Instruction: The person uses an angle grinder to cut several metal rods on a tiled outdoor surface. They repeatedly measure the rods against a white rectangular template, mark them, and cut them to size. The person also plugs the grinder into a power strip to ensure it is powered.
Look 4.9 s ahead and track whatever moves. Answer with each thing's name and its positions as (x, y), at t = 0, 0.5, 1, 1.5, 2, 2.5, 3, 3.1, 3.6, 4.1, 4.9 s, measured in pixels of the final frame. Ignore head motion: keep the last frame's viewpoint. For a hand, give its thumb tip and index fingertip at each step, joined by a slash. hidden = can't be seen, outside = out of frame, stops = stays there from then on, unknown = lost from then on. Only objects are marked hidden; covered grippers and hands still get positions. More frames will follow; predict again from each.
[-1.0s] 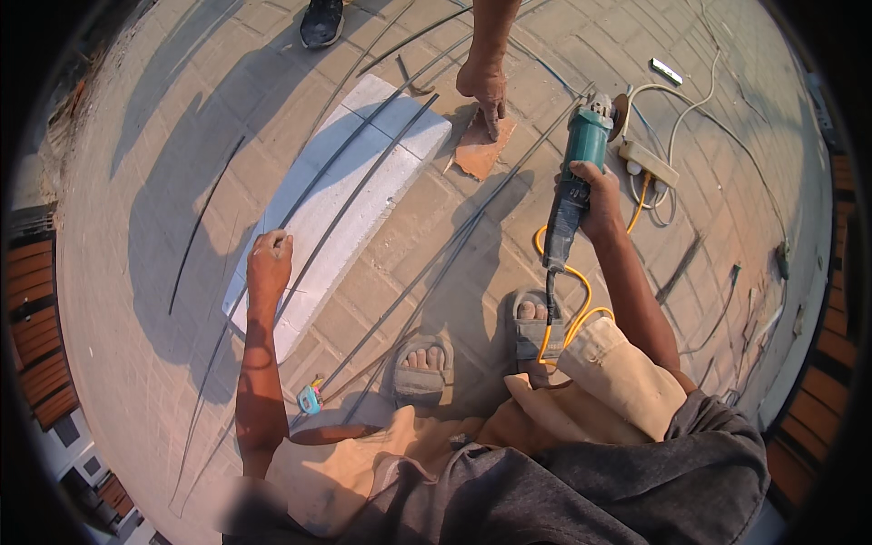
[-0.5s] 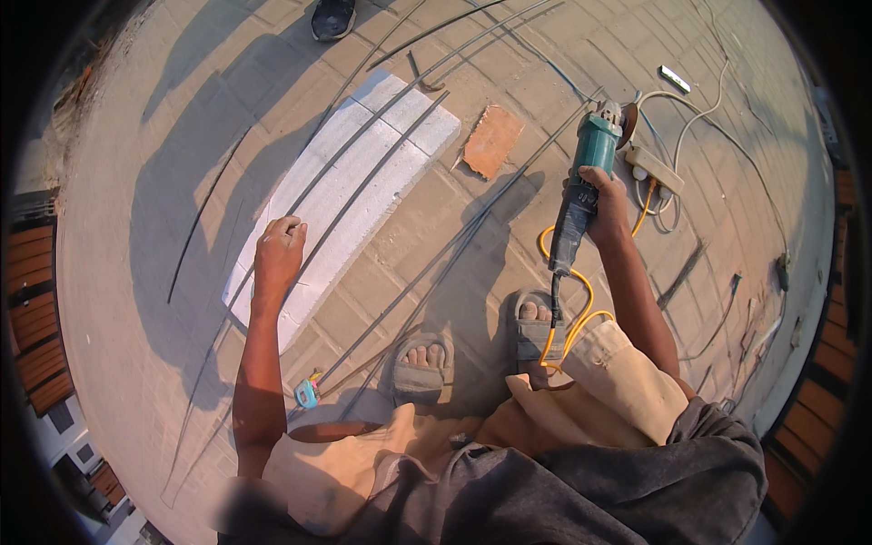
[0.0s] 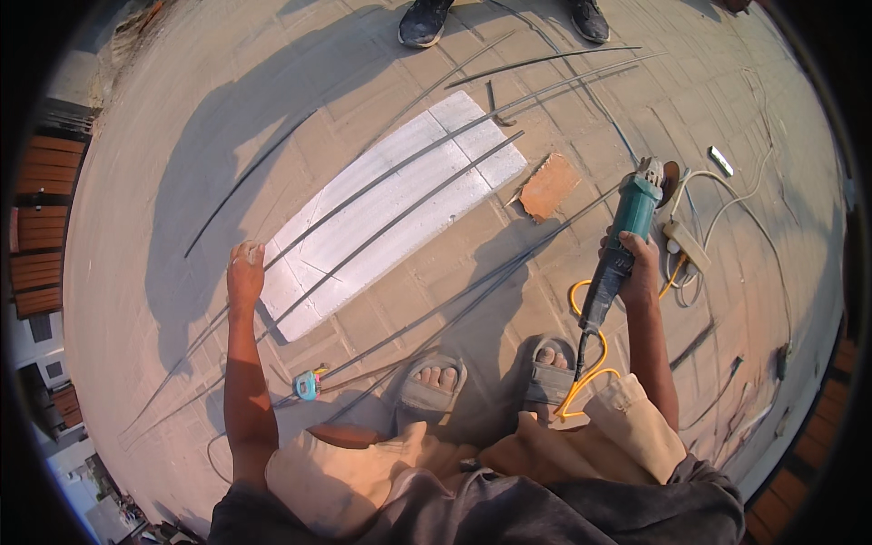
green angle grinder: (629, 232) (621, 226) (627, 245) (628, 238) (621, 230) (624, 235) (615, 206) (614, 201) (592, 182) (577, 176) (607, 223)
long thin metal rod: (293, 245) (284, 256) (276, 262) (275, 263) (271, 269) (288, 248) (342, 228) stops
left hand: (261, 247)/(256, 243) (244, 288)/(238, 285) (236, 341)/(225, 329) (234, 304)/(233, 302) (229, 308)/(222, 304) (257, 290)/(252, 289) (545, 254)/(529, 236) (533, 257)/(518, 245) (573, 255)/(543, 227) (560, 248)/(531, 219) (493, 248)/(472, 216)
right hand: (624, 236)/(620, 228) (617, 231)/(607, 221) (625, 239)/(617, 229) (630, 241)/(619, 231) (623, 232)/(614, 222) (622, 240)/(616, 227) (608, 208)/(602, 196) (609, 206)/(604, 196) (566, 176)/(576, 181) (551, 176)/(571, 176) (590, 247)/(616, 227)

